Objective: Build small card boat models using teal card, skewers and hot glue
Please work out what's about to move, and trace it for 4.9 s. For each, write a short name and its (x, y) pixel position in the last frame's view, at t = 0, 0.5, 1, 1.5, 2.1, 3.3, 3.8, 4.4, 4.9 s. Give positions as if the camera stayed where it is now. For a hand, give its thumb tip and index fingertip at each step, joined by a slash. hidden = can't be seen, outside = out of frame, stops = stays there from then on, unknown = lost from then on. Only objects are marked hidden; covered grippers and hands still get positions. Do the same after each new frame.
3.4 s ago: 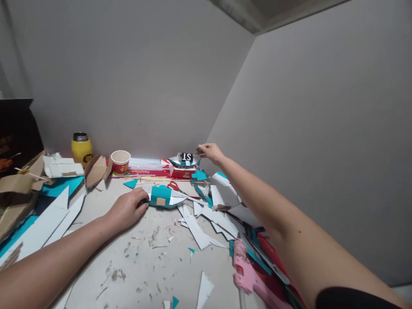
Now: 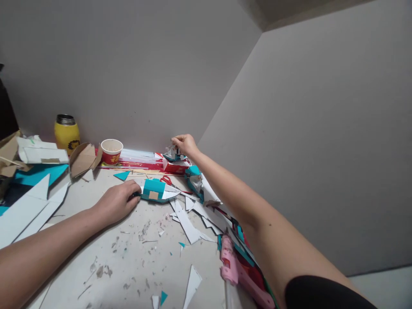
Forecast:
teal and white card boat with teal canopy: (156, 191) (157, 191) (172, 167) stops
small card boat with black lettered canopy: (174, 154) (171, 153) (175, 151) (176, 152) (176, 150) (173, 151) (171, 147) (178, 150) (181, 148)
left hand: (139, 197)/(141, 198) (139, 197)/(140, 198) (157, 161)/(154, 162) (173, 148)/(168, 148) (172, 151)/(167, 149) (173, 149)/(169, 147) (169, 145)/(166, 144) stops
right hand: (172, 139)/(171, 145) (172, 144)/(171, 149) (177, 142)/(175, 146) (179, 142)/(177, 147) (179, 138)/(176, 143) (175, 148)/(170, 141) (176, 150)/(170, 142) (184, 148)/(179, 146) (188, 150)/(185, 144)

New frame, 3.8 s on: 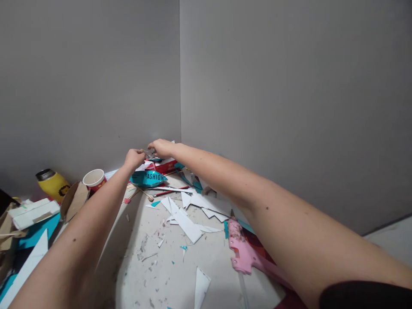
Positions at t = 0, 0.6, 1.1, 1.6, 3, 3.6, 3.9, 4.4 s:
small card boat with black lettered canopy: (151, 154) (157, 155) (160, 151) (160, 151) (161, 150) (160, 152) (159, 151) (161, 149)
left hand: (148, 154)/(146, 153) (147, 153)/(144, 152) (147, 154)/(145, 154) (149, 145)/(147, 147) (158, 141)/(156, 141) (159, 148)/(157, 152) (145, 141)/(146, 144) (132, 157)/(131, 160)
right hand: (155, 155)/(147, 150) (161, 151)/(157, 150) (167, 151)/(163, 145) (167, 150)/(163, 145) (168, 151)/(164, 145) (165, 155)/(162, 152) (166, 158)/(164, 155) (158, 164)/(157, 163)

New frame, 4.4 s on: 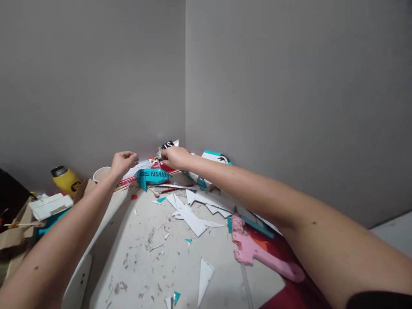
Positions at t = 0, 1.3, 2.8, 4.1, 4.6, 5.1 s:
small card boat with black lettered canopy: (167, 148) (164, 154) (162, 154) (165, 155) stops
left hand: (140, 155)/(139, 157) (138, 185)/(138, 183) (158, 156)/(155, 154) (162, 158)/(160, 155) stops
right hand: (165, 162)/(163, 161) (157, 145)/(156, 146) (161, 148)/(158, 140) (159, 152)/(162, 152) (162, 150)/(159, 145) (162, 151)/(159, 146)

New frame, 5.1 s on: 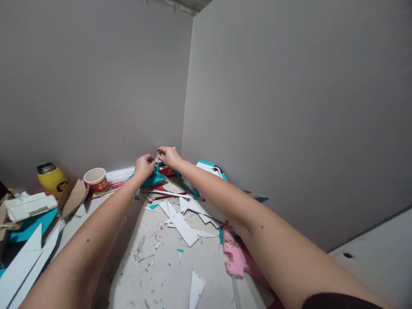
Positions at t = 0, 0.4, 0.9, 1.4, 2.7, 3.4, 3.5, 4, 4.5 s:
teal and white card boat with teal canopy: (154, 179) (154, 179) (147, 179) (145, 183) (140, 230) (139, 238) (138, 237) (132, 241) (131, 244)
skewer oar with brown paddle: hidden hidden hidden hidden hidden hidden (145, 184) (132, 239) (125, 246)
left hand: (157, 161)/(155, 158) (142, 159)/(141, 159) (136, 178)/(134, 174) (133, 189)/(134, 177) (116, 243)/(130, 238) (116, 257)/(128, 251) (115, 258)/(128, 250) (97, 238)/(106, 230) (106, 240)/(110, 239)
right hand: (159, 157)/(156, 151) (160, 154)/(157, 148) (165, 178)/(165, 179) (162, 184)/(160, 181) (138, 192)/(146, 195) (138, 195)/(140, 193) (143, 182)/(144, 181) (126, 210)/(135, 210) (119, 225)/(123, 226)

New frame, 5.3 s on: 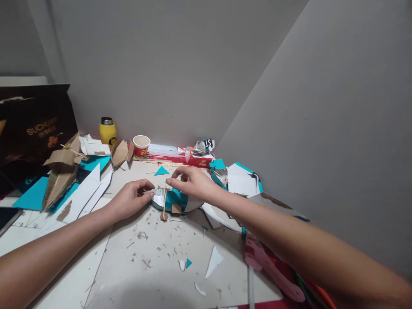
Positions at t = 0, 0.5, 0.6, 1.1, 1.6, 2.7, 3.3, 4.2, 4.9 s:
teal and white card boat with teal canopy: (175, 202) (177, 201) (177, 199) (177, 199) (177, 199) (177, 199) (178, 160) (211, 137) (224, 146)
skewer oar with brown paddle: (165, 206) (165, 204) (165, 204) (165, 204) (165, 204) (165, 204) (168, 165) (200, 151) hidden
skewer oar with teal paddle: hidden hidden hidden hidden (200, 150) (224, 161) (269, 197) (304, 186) (318, 186)
left hand: (155, 193)/(157, 193) (157, 186)/(153, 188) (157, 181)/(152, 184) (160, 176)/(156, 177) (158, 178)/(154, 180) (157, 188)/(149, 199) (158, 156)/(154, 163) (199, 129)/(194, 131) (217, 142)/(211, 142)
right hand: (168, 181)/(174, 183) (215, 185)/(216, 193) (218, 173)/(217, 180) (200, 149)/(201, 147) (205, 151)/(202, 150) (229, 172)/(229, 176) (280, 212)/(273, 216) (319, 208)/(299, 209) (333, 208)/(313, 209)

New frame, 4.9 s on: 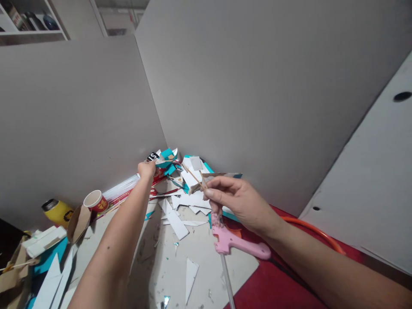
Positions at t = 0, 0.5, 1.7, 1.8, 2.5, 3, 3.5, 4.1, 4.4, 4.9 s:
skewer oar with teal paddle: (193, 176) (190, 178) (191, 186) (190, 186) (190, 225) (197, 248) (209, 268) (215, 275) (199, 263) (205, 265)
skewer oar with white paddle: hidden hidden hidden hidden hidden hidden (182, 269) (176, 280) (180, 278) (180, 281)
left hand: (157, 161)/(155, 162) (155, 161)/(154, 163) (151, 163)/(150, 164) (150, 162)/(148, 163) (184, 226)/(184, 211) (196, 255)/(201, 264) (189, 263)/(189, 257) (179, 255)/(181, 263) (174, 253)/(177, 265) (172, 254)/(174, 261)
right hand: (203, 191)/(205, 194) (200, 193)/(203, 197) (198, 199)/(200, 202) (198, 199)/(200, 201) (197, 227)/(197, 233) (195, 257)/(197, 253) (194, 256)/(192, 254) (189, 248)/(195, 253) (188, 239)/(189, 242) (186, 238)/(187, 242)

